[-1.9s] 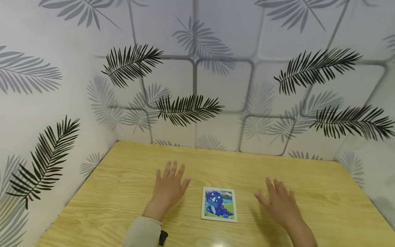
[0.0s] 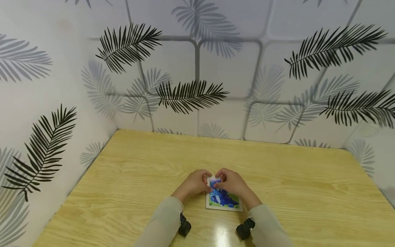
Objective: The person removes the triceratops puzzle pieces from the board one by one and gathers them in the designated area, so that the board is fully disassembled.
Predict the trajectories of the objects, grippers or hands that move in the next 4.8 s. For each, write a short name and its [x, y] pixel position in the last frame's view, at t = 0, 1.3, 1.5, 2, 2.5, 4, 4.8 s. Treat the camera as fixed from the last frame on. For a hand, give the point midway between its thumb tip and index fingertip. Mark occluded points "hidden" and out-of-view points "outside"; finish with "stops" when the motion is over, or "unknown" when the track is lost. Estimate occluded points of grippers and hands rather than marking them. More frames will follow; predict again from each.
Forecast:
purple and blue puzzle corner piece: [214, 184] [214, 183] [214, 183] [219, 180] [251, 181] [257, 185] [257, 185]
right hand: [215, 177] [214, 176] [215, 175] [220, 172] [250, 172] [252, 172] [224, 175]

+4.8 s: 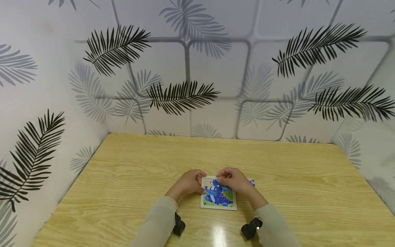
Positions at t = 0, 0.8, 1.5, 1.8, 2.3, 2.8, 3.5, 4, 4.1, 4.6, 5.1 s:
blue puzzle edge piece with horn: [217, 183] [216, 183] [216, 182] [216, 183] [216, 182] [229, 179] [265, 179] [263, 182] stops
right hand: [218, 174] [213, 179] [213, 179] [215, 175] [216, 174] [229, 169] [260, 171] [257, 173] [257, 173] [261, 171] [260, 170]

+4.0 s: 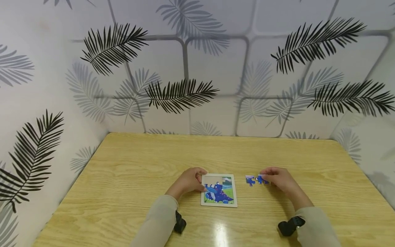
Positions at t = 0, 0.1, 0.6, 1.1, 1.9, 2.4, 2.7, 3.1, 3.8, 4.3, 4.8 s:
right hand: [257, 170] [257, 170] [260, 168] [259, 167] [236, 170] [226, 172] stops

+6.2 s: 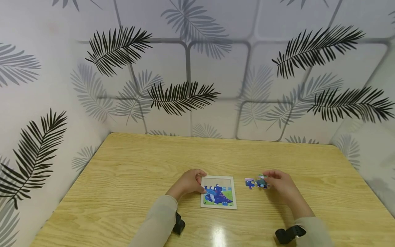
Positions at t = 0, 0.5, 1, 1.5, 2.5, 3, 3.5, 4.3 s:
puzzle corner piece with mountain and lake: [263, 181] [275, 184] stops
right hand: [259, 172] [271, 175] [272, 177] [272, 176] [254, 171] [230, 174] [215, 179] [210, 184]

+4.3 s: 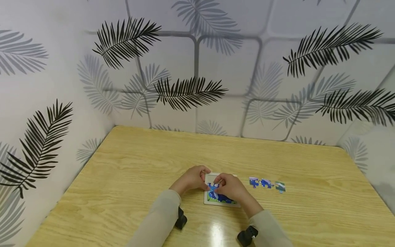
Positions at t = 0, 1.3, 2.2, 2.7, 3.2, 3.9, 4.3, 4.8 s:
light blue puzzle edge piece: [212, 187] [213, 188] [216, 185] [235, 189] [258, 196] [260, 197] stops
right hand: [214, 182] [216, 179] [218, 176] [238, 179] [256, 186] [261, 186] [261, 184] [249, 180]

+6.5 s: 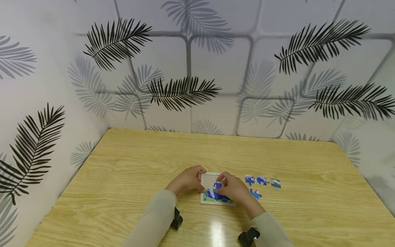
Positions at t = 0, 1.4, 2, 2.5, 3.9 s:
dark blue puzzle center piece: [218, 186] [217, 186] [224, 186] [243, 187] [271, 195]
right hand: [216, 181] [216, 176] [224, 174] [242, 175] [267, 183]

